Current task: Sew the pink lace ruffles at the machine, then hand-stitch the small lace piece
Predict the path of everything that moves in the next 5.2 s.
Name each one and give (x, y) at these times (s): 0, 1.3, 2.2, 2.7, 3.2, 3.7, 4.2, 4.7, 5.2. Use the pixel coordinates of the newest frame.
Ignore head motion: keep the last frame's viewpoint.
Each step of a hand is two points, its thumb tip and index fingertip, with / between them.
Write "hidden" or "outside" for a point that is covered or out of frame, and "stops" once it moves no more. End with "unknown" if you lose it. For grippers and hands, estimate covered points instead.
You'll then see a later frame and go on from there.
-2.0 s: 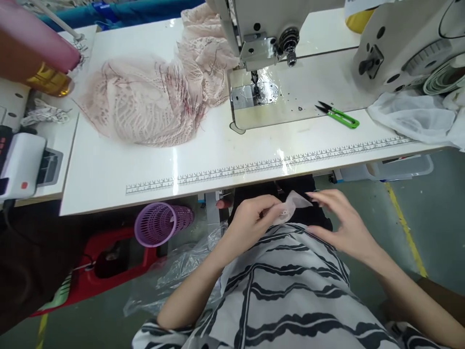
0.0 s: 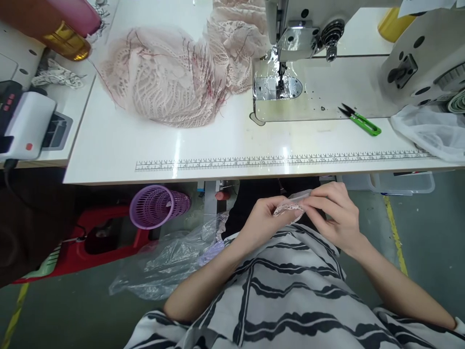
small pale pink lace piece: (292, 206) (297, 217) (295, 213) (288, 217) (298, 202) (298, 219) (300, 207) (294, 216) (297, 218)
left hand: (304, 211)/(299, 216) (302, 211)/(296, 221) (295, 214)/(287, 220) (295, 213)/(286, 224) (303, 214)/(306, 213) (300, 205)/(301, 218) (288, 210)/(292, 218) (292, 216)/(294, 230) (289, 216)/(293, 225)
right hand: (307, 204)/(301, 208) (308, 207)/(303, 209) (306, 210)/(305, 215) (321, 203)/(320, 207) (399, 241)/(395, 237) (305, 217)/(307, 220) (313, 218)/(308, 224) (305, 216)/(297, 217) (328, 194)/(328, 202)

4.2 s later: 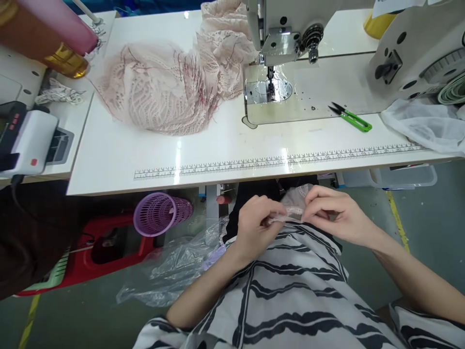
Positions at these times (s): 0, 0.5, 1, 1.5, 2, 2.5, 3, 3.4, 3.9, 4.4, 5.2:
small pale pink lace piece: (294, 207) (288, 215) (291, 217) (298, 217) (291, 213) (295, 214) (292, 207) (296, 204) (298, 219) (293, 218) (293, 217)
left hand: (282, 210)/(287, 217) (286, 216)/(288, 230) (284, 215)/(288, 225) (292, 215)/(295, 214) (286, 209)/(290, 213) (289, 211)/(293, 213) (287, 215)/(277, 217) (294, 217)/(295, 211) (295, 216)/(291, 226) (292, 224)/(290, 233) (296, 216)/(298, 224)
right hand: (307, 216)/(302, 223) (298, 215)/(291, 216) (319, 192)/(319, 199) (342, 217)/(336, 206) (315, 195)/(312, 206) (330, 207)/(323, 207) (305, 202)/(326, 213) (302, 198)/(316, 214) (305, 203)/(336, 209) (332, 206)/(370, 212) (333, 184)/(315, 216)

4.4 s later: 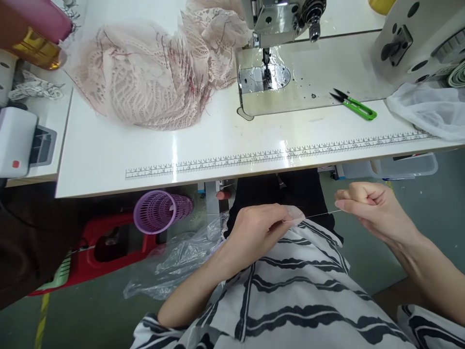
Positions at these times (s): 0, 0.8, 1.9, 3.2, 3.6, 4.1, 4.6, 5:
small pale pink lace piece: (295, 214) (294, 213) (302, 207) (306, 210) (306, 212) (298, 197) (303, 205) (303, 206)
left hand: (294, 221)/(291, 230) (298, 212)/(299, 219) (299, 210)/(296, 214) (301, 206)/(306, 208) (300, 204)/(304, 207) (296, 201)/(300, 200) (306, 210)/(299, 208) (305, 208)/(292, 207)
right hand: (335, 201)/(375, 206) (337, 178)/(318, 212) (303, 191)/(328, 205) (304, 188)/(330, 200) (310, 186)/(335, 198) (308, 187)/(333, 199) stops

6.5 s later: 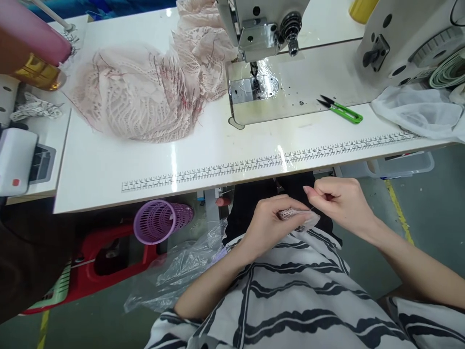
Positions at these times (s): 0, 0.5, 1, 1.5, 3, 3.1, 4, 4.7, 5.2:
small pale pink lace piece: (302, 217) (295, 204) (289, 207) (288, 208) (270, 211) (269, 211) (270, 213) (272, 215) (274, 214)
green thread snips: (341, 110) (341, 110) (341, 110) (341, 110) (341, 110) (339, 111) (352, 116) (288, 217) (289, 216)
left hand: (313, 215)/(311, 215) (296, 205)/(291, 207) (294, 206)/(284, 205) (294, 206)/(284, 208) (263, 221)/(264, 228) (262, 221)/(263, 230) (261, 219)/(271, 229) (268, 224)/(276, 230) (269, 221)/(276, 231)
right hand: (310, 189)/(337, 202) (309, 188)/(336, 199) (305, 191)/(333, 201) (310, 187)/(317, 197) (350, 135)/(353, 109) (351, 133)/(349, 111) (358, 128)/(344, 108) (297, 217)/(285, 207) (296, 215)/(282, 206)

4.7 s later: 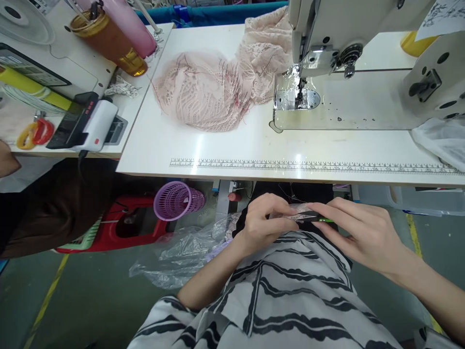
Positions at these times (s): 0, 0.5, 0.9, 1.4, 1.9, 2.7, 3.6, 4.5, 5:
small pale pink lace piece: (298, 212) (300, 212) (302, 211) (303, 212) (304, 210) (305, 210) (306, 210) stops
left hand: (294, 219)/(299, 227) (294, 217)/(300, 228) (297, 217)/(302, 230) (302, 218)/(306, 230) (298, 217)/(304, 229) (298, 216)/(304, 230) (299, 217)/(306, 229) stops

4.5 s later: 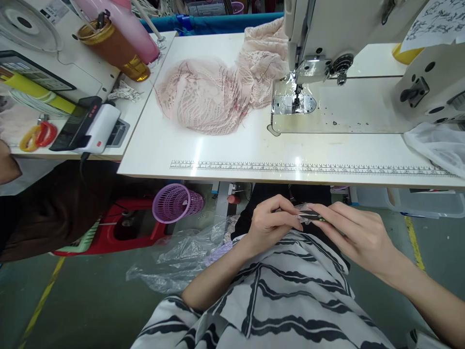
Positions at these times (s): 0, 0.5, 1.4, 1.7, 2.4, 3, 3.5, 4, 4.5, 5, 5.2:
small pale pink lace piece: (304, 212) (304, 212) (304, 213) (304, 214) (305, 212) (305, 214) (307, 217) (301, 216) (298, 209) (290, 212) (290, 216)
green thread snips: (316, 216) (315, 218) (315, 219) (316, 220) (317, 219) (316, 219) (345, 209) (337, 209) (382, 137) (387, 135) (387, 135)
left hand: (300, 218)/(304, 230) (298, 217)/(304, 230) (296, 217)/(303, 230) (298, 219)/(305, 232) (297, 217)/(304, 230) (298, 218)/(305, 232) (297, 220)/(300, 234) (289, 214)/(286, 229) (277, 208)/(272, 222) (274, 209)/(265, 222) (271, 211)/(261, 224)
right hand: (322, 222)/(310, 206) (324, 222)/(311, 209) (323, 224)/(313, 212) (322, 224)/(310, 210) (324, 224)/(315, 212) (323, 223)/(310, 209) (320, 208)/(314, 202) (314, 215)/(311, 214) (377, 136)/(369, 125) (302, 210)/(293, 207) (304, 205)/(302, 210)

